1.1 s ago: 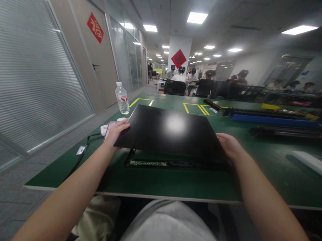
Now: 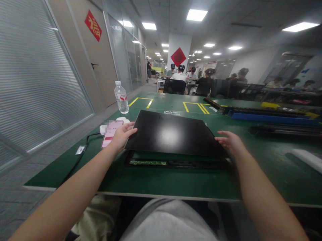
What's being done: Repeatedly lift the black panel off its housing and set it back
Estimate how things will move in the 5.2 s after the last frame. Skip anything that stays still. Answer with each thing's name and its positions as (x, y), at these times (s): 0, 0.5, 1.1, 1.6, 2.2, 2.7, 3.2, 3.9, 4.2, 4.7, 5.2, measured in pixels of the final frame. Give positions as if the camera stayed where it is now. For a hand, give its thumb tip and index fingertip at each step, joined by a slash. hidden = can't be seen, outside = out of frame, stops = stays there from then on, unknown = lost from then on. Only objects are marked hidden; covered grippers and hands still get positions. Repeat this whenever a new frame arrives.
black flat display panel: (173, 133) (175, 136) (175, 138) stops
left hand: (139, 130)/(136, 124) (142, 133)/(139, 127) (143, 134)/(140, 129) (144, 135)/(142, 130) (146, 137)/(143, 130) stops

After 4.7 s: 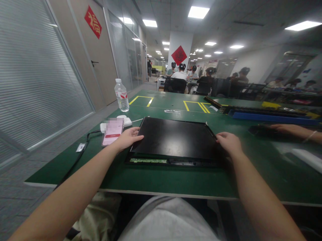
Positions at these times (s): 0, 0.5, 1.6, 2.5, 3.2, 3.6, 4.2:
left hand: (147, 138)/(144, 130) (147, 138)/(144, 130) (145, 138)/(142, 131) (144, 141)/(142, 134) (146, 141)/(143, 129) (144, 155)/(150, 139) (143, 157)/(152, 141)
right hand: (218, 137)/(216, 137) (219, 137)/(217, 137) (219, 146)/(213, 140) stops

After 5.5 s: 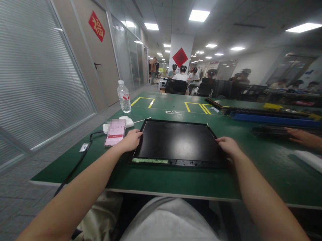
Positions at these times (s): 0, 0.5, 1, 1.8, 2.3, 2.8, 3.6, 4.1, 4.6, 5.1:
left hand: (139, 138)/(143, 134) (139, 138)/(144, 134) (139, 138)/(144, 132) (145, 156)/(153, 140) (148, 149)/(151, 138) (140, 137)/(145, 136) (139, 138)/(143, 134) (141, 136)/(146, 130) (141, 135)/(142, 126) (144, 131)/(141, 125)

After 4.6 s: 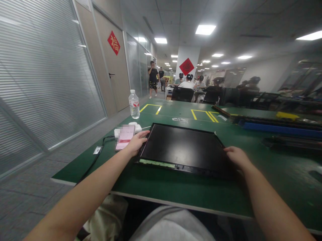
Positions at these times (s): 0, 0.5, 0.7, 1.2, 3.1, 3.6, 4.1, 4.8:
black flat display panel: (185, 147) (185, 146) (185, 146) (185, 144) (217, 131) (241, 136) stops
left hand: (149, 141)/(150, 132) (152, 137)/(149, 131) (153, 137)/(151, 133) (152, 138)/(153, 133) (154, 142)/(155, 134) (152, 147)/(156, 139) (151, 148)/(155, 142) (150, 148)/(156, 142)
right hand: (228, 155)/(223, 152) (228, 155)/(223, 151) (228, 155)/(223, 152) (229, 155)/(223, 152) (252, 141)/(250, 137) (262, 145)/(268, 147) (260, 148)/(267, 147) (254, 149)/(258, 148)

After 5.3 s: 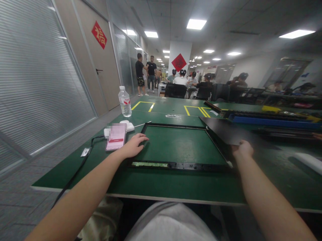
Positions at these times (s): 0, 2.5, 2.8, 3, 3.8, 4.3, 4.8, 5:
black flat display panel: (229, 131) (193, 127) (189, 131) (184, 133) (181, 126) (182, 121) (181, 131) (181, 134)
left hand: (144, 146)/(149, 141) (132, 124)/(143, 127) (133, 125)/(140, 123) (135, 128)/(139, 124) (139, 130)/(140, 119) (140, 130)/(140, 120) (146, 135)/(146, 126) (147, 140)/(146, 127)
right hand: (238, 141)/(242, 140) (235, 133)/(234, 130) unknown

